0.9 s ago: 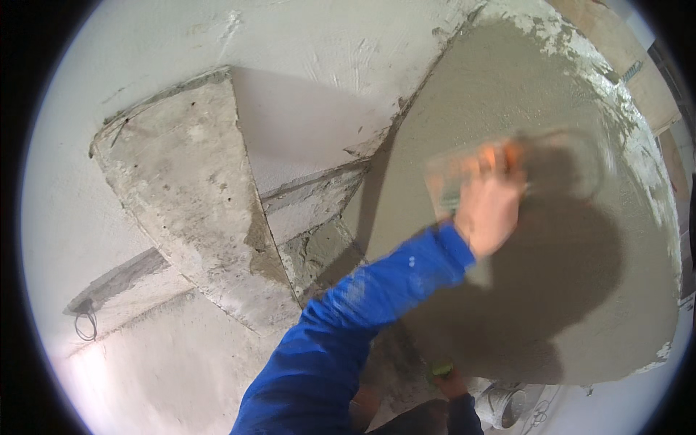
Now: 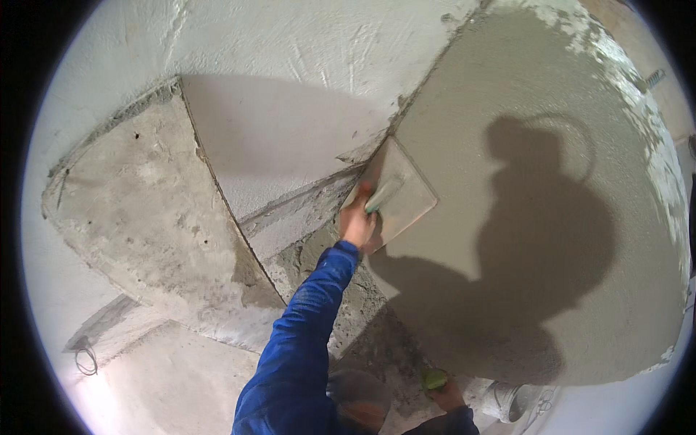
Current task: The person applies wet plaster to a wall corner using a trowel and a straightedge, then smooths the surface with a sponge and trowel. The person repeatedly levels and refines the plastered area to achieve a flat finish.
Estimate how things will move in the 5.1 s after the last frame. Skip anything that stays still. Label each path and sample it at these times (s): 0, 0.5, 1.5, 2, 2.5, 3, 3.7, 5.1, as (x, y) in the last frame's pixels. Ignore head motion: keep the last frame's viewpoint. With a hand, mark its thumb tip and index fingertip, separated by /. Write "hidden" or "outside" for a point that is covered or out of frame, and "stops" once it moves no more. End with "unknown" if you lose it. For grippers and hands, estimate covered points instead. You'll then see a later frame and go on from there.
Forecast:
rectangular plastering float with green and orange handle: (389, 196) (475, 259) (437, 148) (412, 176) (405, 180) (529, 268) (487, 284) (489, 392)
small trowel with lime-green handle: (433, 377) (441, 371) (430, 384) (440, 382) (441, 374) (445, 376) (455, 390) (467, 415)
left hand: (372, 212)/(367, 191) (442, 271)/(447, 254) (409, 176)/(403, 140) (390, 194)/(384, 163) (383, 202)/(377, 171) (501, 283)/(520, 256) (456, 296)/(464, 265) (468, 406)/(481, 383)
right hand: (426, 391)/(433, 373) (431, 383)/(437, 365) (421, 394)/(425, 378) (433, 392)/(438, 378) (433, 385)/(440, 368) (439, 389)/(449, 369) (450, 400)/(458, 382) (460, 423)/(468, 408)

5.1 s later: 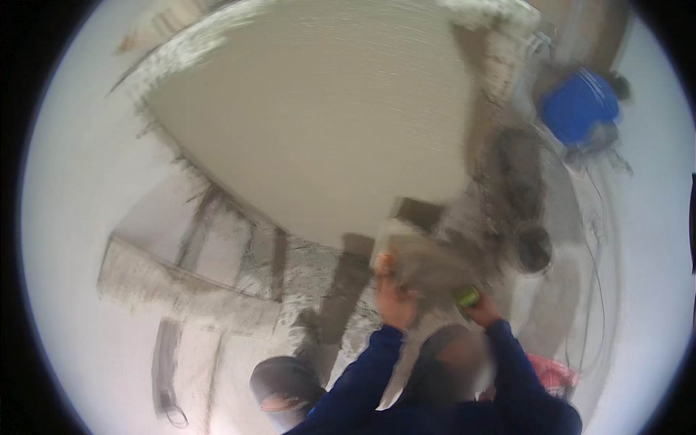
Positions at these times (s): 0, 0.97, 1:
rectangular plastering float with green and orange handle: (415, 261) (347, 295) (350, 296)
small trowel with lime-green handle: (467, 295) (531, 246) (533, 244)
left hand: (408, 286)/(387, 257) (339, 312)/(327, 302) (342, 314)/(328, 305)
right hand: (461, 307)/(465, 287) (522, 254)/(529, 240) (519, 256)/(526, 238)

